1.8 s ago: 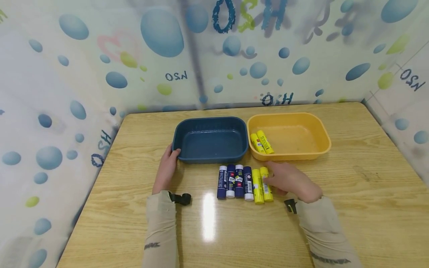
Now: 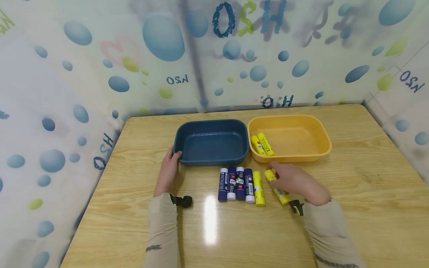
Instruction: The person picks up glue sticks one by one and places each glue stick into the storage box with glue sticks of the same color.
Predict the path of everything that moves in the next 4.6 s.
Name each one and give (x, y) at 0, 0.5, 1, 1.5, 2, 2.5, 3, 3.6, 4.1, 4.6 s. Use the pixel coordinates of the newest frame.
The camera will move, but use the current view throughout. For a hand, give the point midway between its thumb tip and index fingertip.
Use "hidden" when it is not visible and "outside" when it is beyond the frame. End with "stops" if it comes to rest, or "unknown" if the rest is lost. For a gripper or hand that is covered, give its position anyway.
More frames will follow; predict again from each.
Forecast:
yellow glue stick: (277, 187) (277, 185) (280, 181) (284, 166) (291, 149) (288, 138) (282, 133) (276, 140) (275, 143) (274, 143)
right hand: (265, 177) (266, 176) (270, 170) (276, 156) (280, 140) (279, 129) (271, 126) (266, 131) (266, 134) (265, 136)

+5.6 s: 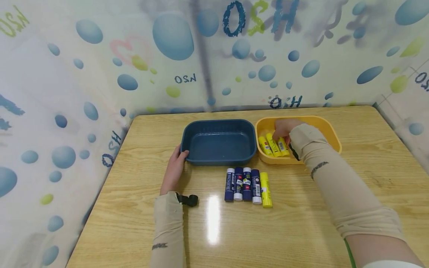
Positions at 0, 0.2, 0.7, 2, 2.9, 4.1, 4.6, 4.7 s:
right hand: (274, 139) (273, 139) (273, 139) (271, 129) (270, 134) (274, 151) (271, 155) (269, 157)

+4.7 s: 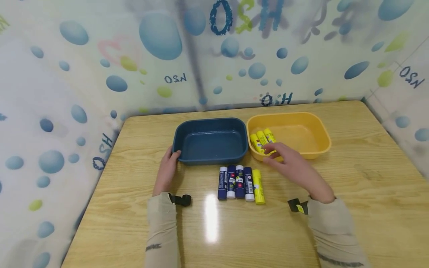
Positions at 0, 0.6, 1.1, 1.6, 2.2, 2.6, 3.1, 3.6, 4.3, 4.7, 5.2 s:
yellow glue stick: (258, 186) (258, 186) (258, 186) (258, 186) (258, 186) (259, 186) (260, 187) (266, 185) (268, 187) (269, 186) (274, 177)
right hand: (259, 155) (252, 171) (254, 176) (253, 175) (251, 176) (252, 176) (252, 178) (254, 177) (256, 177) (257, 177) (264, 168)

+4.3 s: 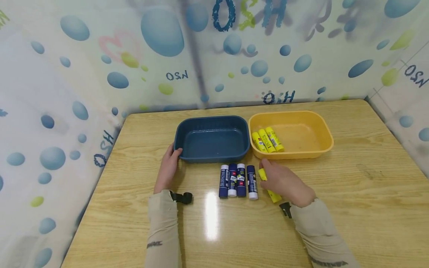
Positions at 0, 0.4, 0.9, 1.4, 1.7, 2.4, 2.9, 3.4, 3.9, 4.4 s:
yellow glue stick: (269, 185) (271, 185) (276, 176) (287, 165) (294, 156) (295, 132) (286, 127) (288, 126) (285, 134) (284, 136)
right hand: (258, 176) (258, 176) (265, 167) (278, 155) (284, 145) (287, 123) (278, 119) (277, 118) (273, 126) (273, 130)

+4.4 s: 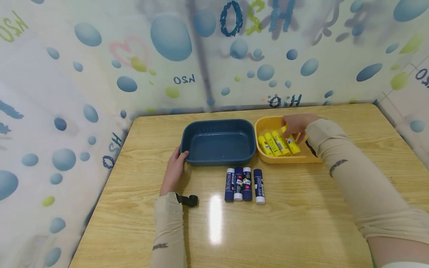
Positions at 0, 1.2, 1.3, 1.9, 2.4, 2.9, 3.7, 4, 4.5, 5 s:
right hand: (279, 133) (279, 136) (279, 135) (278, 134) (280, 131) (279, 131) (289, 141) (297, 142) (327, 132) (339, 135)

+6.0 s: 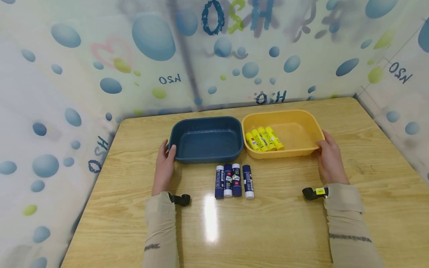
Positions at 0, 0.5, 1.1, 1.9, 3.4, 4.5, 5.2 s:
dark blue glue stick: (219, 182) (219, 182) (219, 182) (220, 182) (213, 176) (189, 135) (186, 137)
left hand: (165, 142) (169, 138) (208, 164) (218, 172) (216, 168) (187, 126) (184, 132)

